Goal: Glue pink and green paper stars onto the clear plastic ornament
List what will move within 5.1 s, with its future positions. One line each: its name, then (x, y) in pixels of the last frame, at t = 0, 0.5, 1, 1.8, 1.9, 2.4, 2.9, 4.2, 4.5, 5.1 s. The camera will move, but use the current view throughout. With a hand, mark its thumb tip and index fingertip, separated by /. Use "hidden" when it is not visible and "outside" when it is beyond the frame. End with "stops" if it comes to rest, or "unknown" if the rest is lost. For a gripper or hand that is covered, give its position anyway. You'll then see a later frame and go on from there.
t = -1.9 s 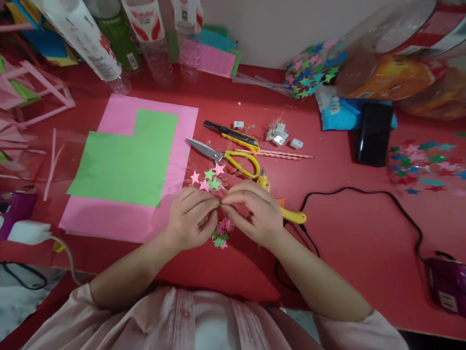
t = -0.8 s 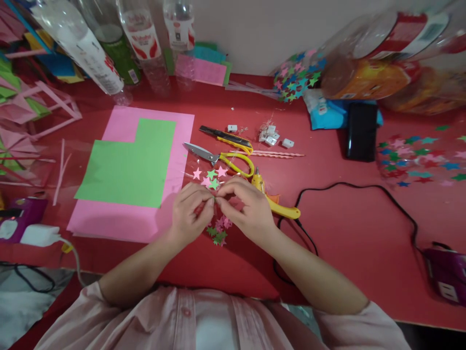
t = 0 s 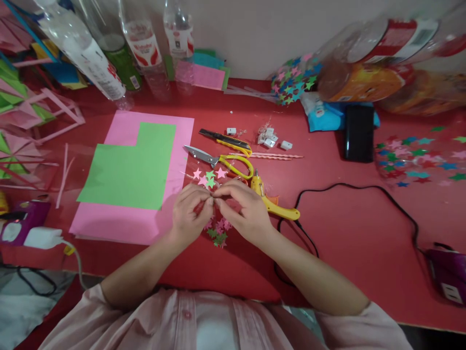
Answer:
clear plastic ornament with paper stars: (211, 194) (211, 194) (207, 193) (207, 196) (206, 196) (206, 198) (205, 197) (209, 206) (206, 197) (206, 193)
left hand: (211, 196)/(213, 204) (212, 194)/(211, 204) (210, 194)/(208, 204) (209, 195)/(207, 206) (209, 195)/(206, 207) (207, 196)/(203, 207) (204, 194)/(202, 204) (193, 195)/(197, 185) (198, 194)/(204, 178) (199, 193)/(206, 178)
right hand: (218, 197)/(213, 199) (217, 197)/(212, 199) (215, 197)/(210, 198) (214, 199)/(209, 199) (213, 199)/(209, 199) (213, 199)/(208, 200) (212, 198)/(208, 200) (234, 211)/(225, 209) (209, 203)/(204, 187) (212, 200)/(203, 184)

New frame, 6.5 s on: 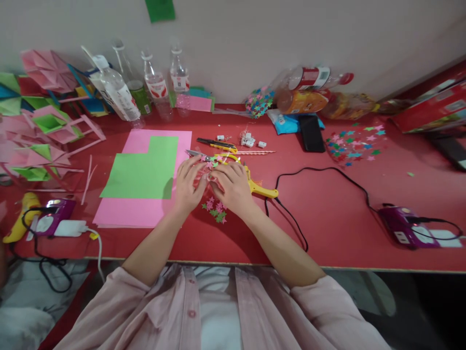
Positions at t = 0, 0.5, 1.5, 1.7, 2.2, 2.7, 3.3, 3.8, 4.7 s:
clear plastic ornament with paper stars: (208, 175) (213, 174) (215, 179) (214, 181) (212, 177) (210, 176) (220, 172) (213, 175) (207, 177)
left hand: (205, 174)/(207, 164) (204, 176)/(208, 165) (197, 179)/(200, 167) (182, 166)/(186, 160) (186, 165)/(188, 165) (191, 171)/(199, 170) (191, 171)/(207, 166) (215, 188)/(211, 173) (213, 185)/(212, 175)
right hand: (213, 179)/(209, 176) (239, 167)/(234, 167) (242, 179)/(236, 177) (236, 186)/(232, 178) (224, 192)/(223, 179) (222, 180)/(219, 173) (243, 174)/(244, 168) (236, 181)/(234, 177) (233, 189)/(226, 181)

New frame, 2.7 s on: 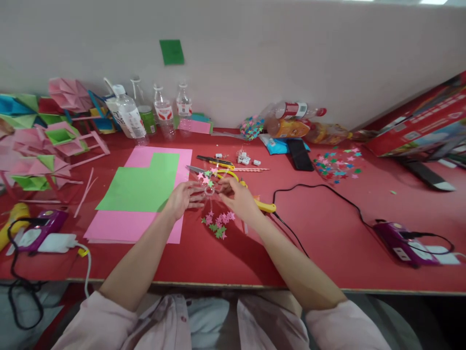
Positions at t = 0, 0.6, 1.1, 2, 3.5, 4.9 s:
clear plastic ornament with paper stars: (209, 190) (220, 184) (213, 186) (208, 188) (214, 195) (216, 198)
left hand: (191, 184)/(198, 184) (192, 182)/(207, 178) (214, 200)/(211, 186) (213, 197)/(211, 188) (220, 207)/(218, 199) (220, 207)/(217, 199)
right hand: (221, 193)/(218, 186) (241, 186)/(242, 180) (235, 192)/(234, 188) (233, 199)/(227, 190) (231, 200)/(229, 204) (235, 204)/(233, 209)

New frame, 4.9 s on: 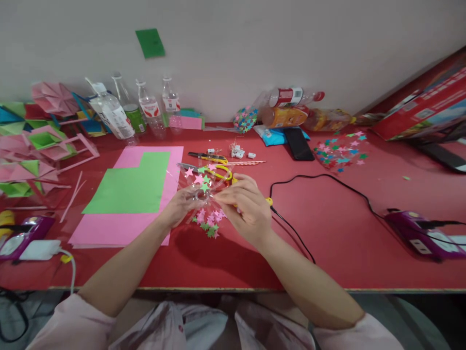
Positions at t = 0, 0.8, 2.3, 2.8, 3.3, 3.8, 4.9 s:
right hand: (219, 197)/(216, 203) (221, 198)/(219, 189) (214, 198)/(211, 205) (213, 199)/(211, 204) (220, 197)/(215, 193) stops

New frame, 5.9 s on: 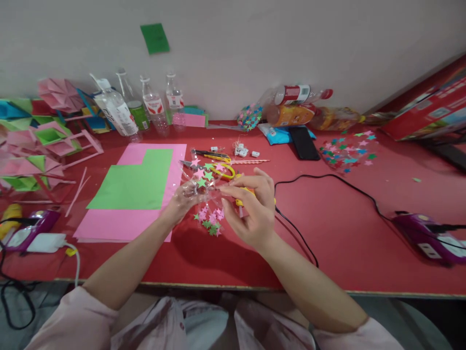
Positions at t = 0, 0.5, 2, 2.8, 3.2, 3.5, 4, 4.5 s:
left hand: (209, 195)/(206, 188) (207, 197)/(205, 184) (206, 192)/(201, 184) (199, 196)/(200, 175) (181, 192)/(186, 166) (169, 187)/(175, 162) (160, 180)/(161, 179) (217, 213)/(210, 213)
right hand: (227, 196)/(221, 192) (216, 199)/(211, 194) (227, 181)/(231, 163) (219, 179)/(214, 179) (212, 180)/(207, 181) (211, 179)/(209, 179) (243, 184)/(238, 181) (251, 200)/(246, 191)

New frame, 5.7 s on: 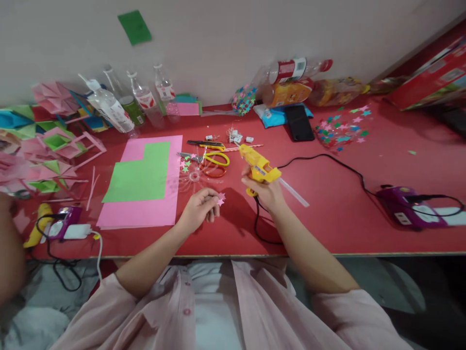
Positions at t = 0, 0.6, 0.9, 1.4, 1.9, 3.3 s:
yellow hot glue gun: (258, 166) (232, 174) (220, 188) (230, 174) (222, 182) (220, 189)
small pink paper star: (220, 197) (211, 186) (210, 188) (211, 188) (212, 193) (186, 176)
left hand: (219, 197)/(218, 200) (213, 183)/(211, 185) (213, 186)/(214, 192) (211, 189)/(211, 195) (213, 196)/(215, 202) (184, 181)/(188, 184)
right hand: (242, 179)/(244, 175) (220, 185)/(224, 181) (214, 192)/(216, 189) (216, 184)/(220, 181) (214, 189)/(218, 190) (210, 198)/(212, 199)

